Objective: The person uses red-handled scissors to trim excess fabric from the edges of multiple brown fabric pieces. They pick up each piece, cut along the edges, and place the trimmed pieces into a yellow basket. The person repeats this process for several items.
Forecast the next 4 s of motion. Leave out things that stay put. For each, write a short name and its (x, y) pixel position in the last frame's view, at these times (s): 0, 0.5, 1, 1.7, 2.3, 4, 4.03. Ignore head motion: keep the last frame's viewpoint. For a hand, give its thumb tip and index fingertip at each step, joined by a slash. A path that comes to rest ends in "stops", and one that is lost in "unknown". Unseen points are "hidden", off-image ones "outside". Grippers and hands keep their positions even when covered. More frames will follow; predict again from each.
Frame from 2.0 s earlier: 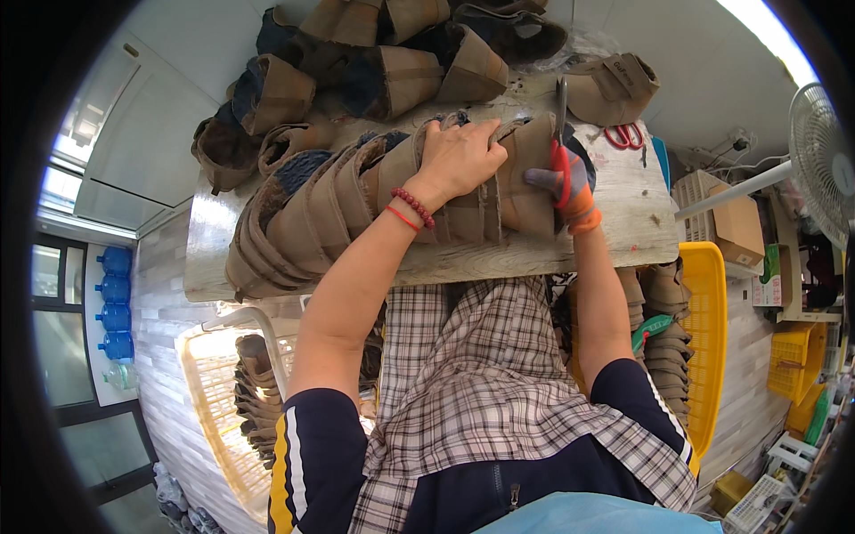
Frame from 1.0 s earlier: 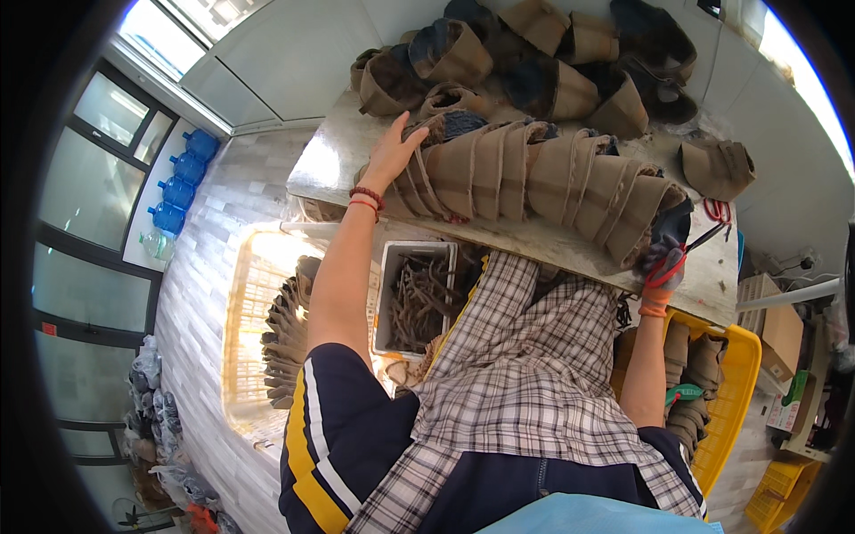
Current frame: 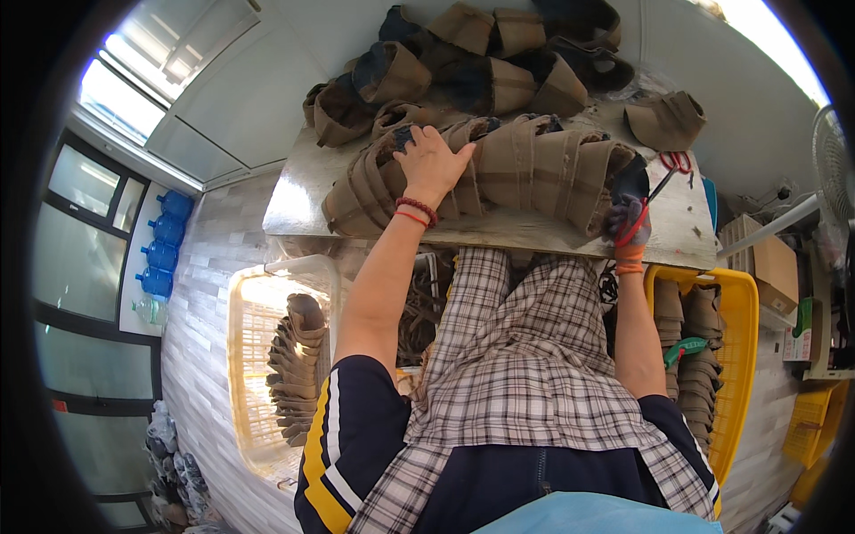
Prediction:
red-handled scissors: (644, 207) (642, 207) (644, 215) (648, 219) (569, 296) (558, 329) (556, 330)
long stack of nested brown shoe uppers: (484, 171) (509, 167) (490, 160) (483, 192) stops
brown fabric shoe upper: (391, 73) (391, 73) (391, 73) (389, 62) (470, 309) (529, 321) (530, 321)
left hand: (468, 147)/(428, 131) (495, 146)/(528, 138) (556, 141)/(545, 132) (379, 71)/(356, 70) (428, 362)/(423, 329) (480, 357)/(493, 344) (482, 357)/(495, 344)
right hand: (634, 202)/(625, 197) (627, 203)/(625, 203) (634, 210)/(626, 204) (641, 213)/(630, 206) (587, 306)/(586, 281) (574, 340)/(582, 327) (575, 339)/(581, 327)

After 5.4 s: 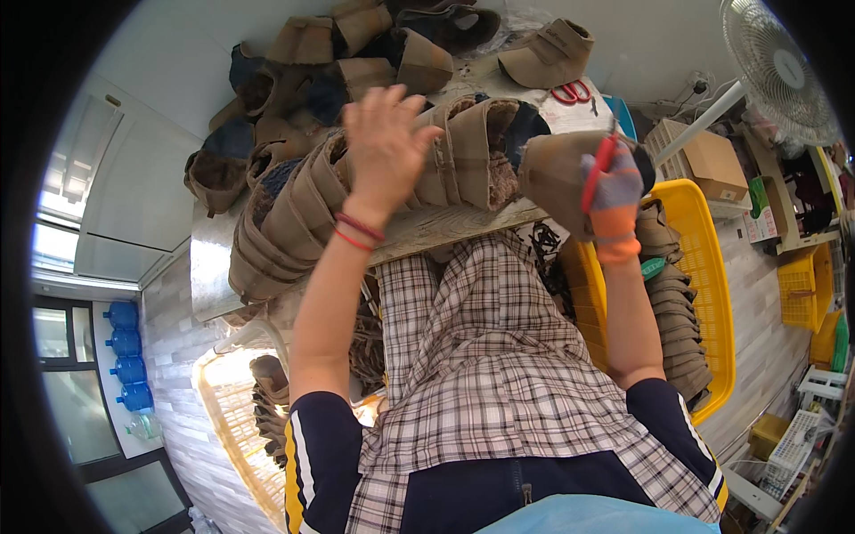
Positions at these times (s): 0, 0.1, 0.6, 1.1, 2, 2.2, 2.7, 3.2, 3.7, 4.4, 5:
red-handled scissors: (601, 163) (569, 131) (563, 113) (618, 186) (453, 309) (419, 326) (379, 334) (471, 296) (681, 220) (615, 182) (669, 228)
brown fabric shoe upper: (574, 176) (544, 159) (528, 138) (544, 149) (544, 149) (544, 149) (544, 149) (544, 149) (544, 149) hidden hidden
brown fabric shoe upper: (278, 144) (278, 144) (278, 144) (255, 149) (358, 319) (369, 323) (366, 325) (393, 323) (630, 224) (576, 152) (577, 151)
brown fabric shoe upper: (220, 171) (220, 171) (220, 171) (220, 171) (220, 171) (220, 171) (220, 171) (220, 171) (220, 171) (220, 171) (189, 169)
left hand: (446, 138)/(430, 108) (407, 128)/(384, 109) (431, 136)/(397, 115) (239, 187)/(240, 181) (293, 379)/(300, 355) (312, 379)/(320, 359) (314, 375)/(325, 353) (325, 375)/(335, 349) (513, 208)/(514, 171) (271, 103)/(275, 105) (161, 215)/(148, 214)
right hand: (581, 155)/(589, 145) (551, 141)/(559, 125) (533, 124)/(539, 106) (621, 181)/(597, 169) (479, 317)/(470, 291) (452, 332)/(442, 299) (424, 338)/(424, 320) (485, 321)/(491, 284) (625, 215)/(640, 192) (622, 168)/(601, 144) (658, 222)/(649, 190)

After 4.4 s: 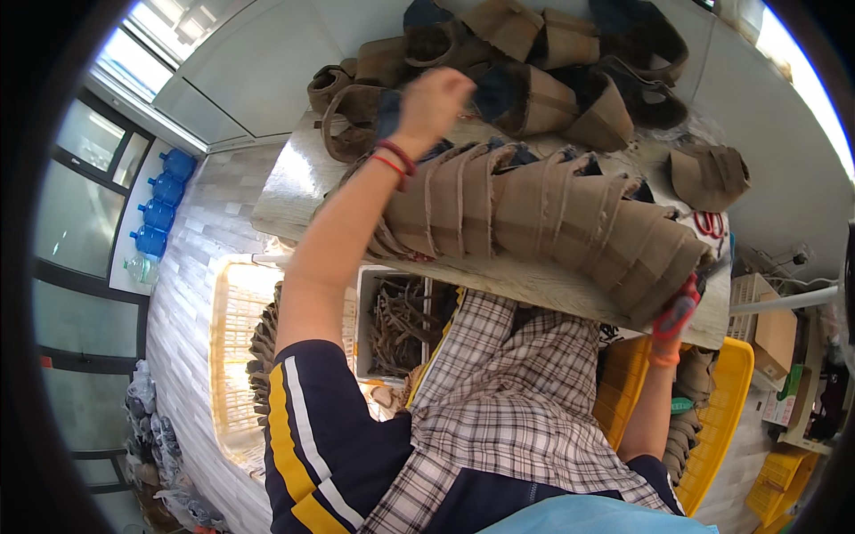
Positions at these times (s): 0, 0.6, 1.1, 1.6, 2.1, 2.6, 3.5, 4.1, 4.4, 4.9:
red-handled scissors: (681, 310) (692, 352) (531, 240) (636, 417) (706, 461) (705, 463) (665, 436) (639, 419) (638, 418) (715, 441)
brown fabric shoe upper: (358, 123) (339, 91) (442, 176) (612, 331) (661, 401) (658, 418) (664, 391) (662, 408) (662, 407) (674, 389)
left hand: (469, 94)/(468, 97) (299, 113)/(285, 104) (347, 177)/(312, 113) (521, 300)/(535, 233) (591, 441)/(611, 444) (622, 404)/(635, 396) (625, 403)/(630, 378) (620, 406)/(628, 388) (618, 406)/(626, 388) (642, 363)/(648, 350)
right hand: (692, 302)/(686, 276) (701, 355)/(705, 329) (554, 261)/(577, 229) (614, 382)/(630, 362) (675, 441)/(690, 418) (669, 462)/(686, 416) (621, 430)/(638, 414) (608, 425)/(642, 397) (609, 427)/(638, 405) (685, 416)/(703, 390)

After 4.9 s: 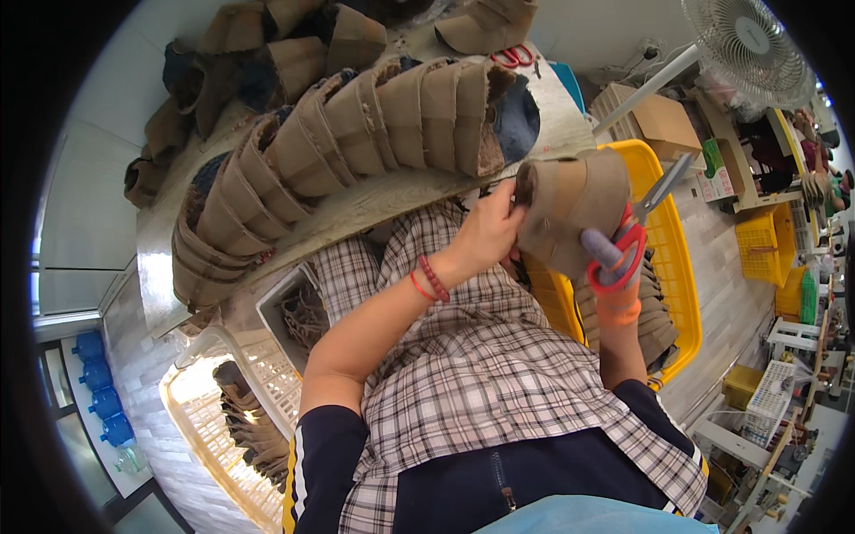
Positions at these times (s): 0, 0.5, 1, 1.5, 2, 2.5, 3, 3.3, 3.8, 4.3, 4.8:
red-handled scissors: (632, 234) (526, 90) (610, 94) (527, 83) stops
long stack of nested brown shoe uppers: (321, 144) (337, 146) (353, 134) (339, 147) (299, 151) (267, 150) (254, 140) (249, 128) (264, 107) (238, 188) (198, 403)
brown fabric shoe upper: (572, 211) (510, 115) (540, 131) (540, 131) (494, 94) (435, 92) (431, 77) (436, 89) (449, 90) (422, 107) (170, 264)
left hand: (519, 207)/(518, 192) (411, 105)/(392, 80) (413, 106)/(390, 72) (202, 322)/(193, 316) (180, 279)/(190, 258) (168, 276)/(178, 253) (155, 259)/(162, 240) (158, 234)/(170, 216) (162, 226)/(176, 202) (180, 316)/(183, 283) (259, 505)/(243, 479)
right hand: (601, 229)/(603, 195) (487, 120)/(491, 100) (591, 91)/(595, 91) (573, 72)/(571, 76) (467, 106)/(462, 85) (434, 107)/(423, 86) (441, 80)/(425, 74) (443, 86)/(424, 75) (463, 82)/(454, 78) (482, 103)/(459, 84) (248, 195)/(244, 205)

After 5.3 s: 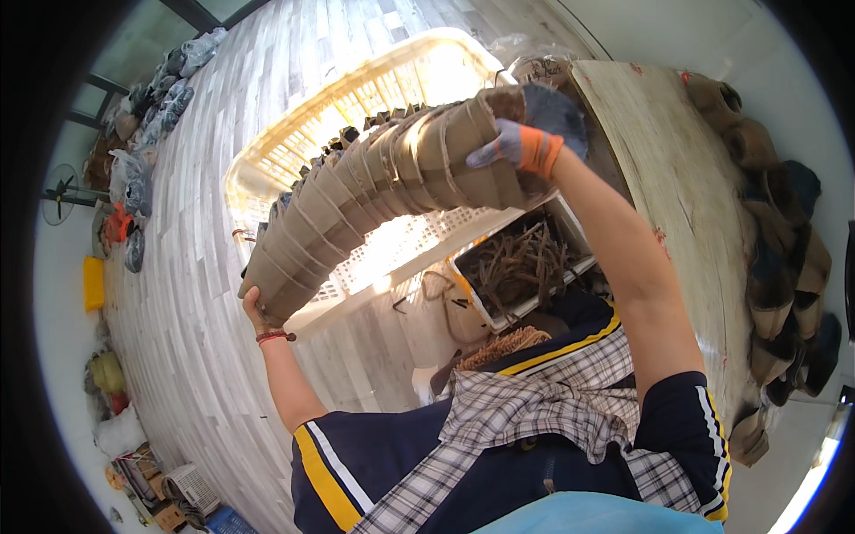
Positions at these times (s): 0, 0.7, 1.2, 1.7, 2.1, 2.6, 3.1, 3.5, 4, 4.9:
red-handled scissors: (715, 465) (715, 465) (715, 465) (715, 465) (712, 455) (697, 455) (714, 400) (701, 456) (668, 452) (671, 465)
long stack of nested brown shoe uppers: (387, 174) (402, 206) (401, 226) stops
brown fabric shoe upper: (528, 140) (496, 178) hidden hidden hidden hidden hidden hidden hidden hidden
brown fabric shoe upper: (773, 290) (773, 290) (773, 290) (765, 292) (736, 337) (714, 334) (719, 334) (710, 359) (625, 394) (645, 396)
left hand: (251, 286)/(263, 265) (340, 265)/(335, 263) (596, 173)/(601, 166) (756, 292)/(756, 276) (713, 301)/(716, 298) (662, 287)/(685, 267) (693, 284)/(689, 282) (684, 299)/(693, 303) (597, 325)/(608, 327) (620, 317)/(634, 317)
right hand: (469, 156)/(460, 145) (582, 260)/(588, 241) (670, 410)/(681, 406) (681, 464)/(692, 465) (690, 449)/(699, 443) (671, 452)/(684, 450) (692, 385)/(699, 386) (680, 429)/(687, 433) (624, 433)/(640, 428) (636, 449)/(649, 446)

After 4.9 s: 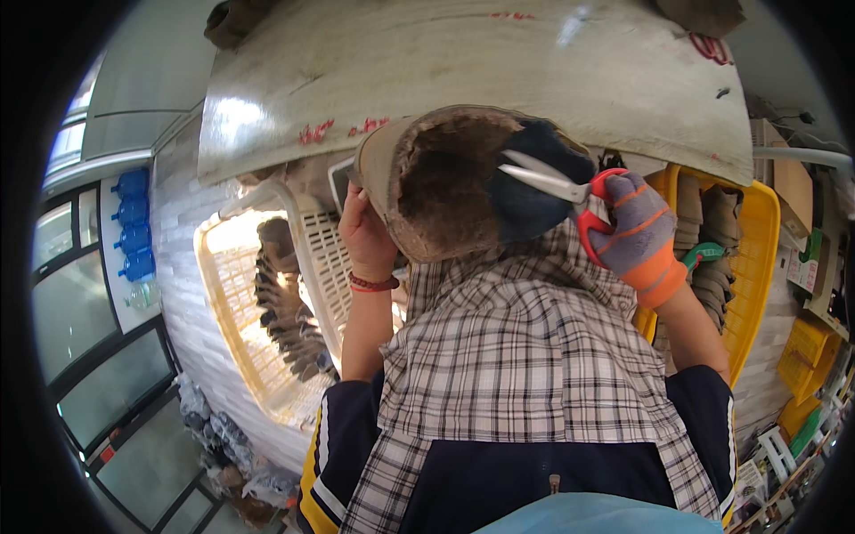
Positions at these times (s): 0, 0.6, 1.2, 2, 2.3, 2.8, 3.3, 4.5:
red-handled scissors: (583, 195) (673, 90) stops
brown fabric shoe upper: (468, 183) (413, 76) (404, 89) (387, 98) (367, 153) (364, 218) (371, 221) (338, 163)
brown shoe upper with printed logo: (701, 13) (701, 13) outside (531, 3) (490, 93) (459, 194) (463, 224) (441, 121)
left hand: (360, 193)/(373, 168) (324, 134)/(331, 108) (309, 143)/(323, 115) (318, 140)/(331, 107) (335, 175)/(353, 136) (335, 213)/(373, 210) (337, 218)/(372, 206) (315, 195)/(329, 159)
right hand: (591, 205)/(603, 182) (745, 39)/(742, 32) unknown

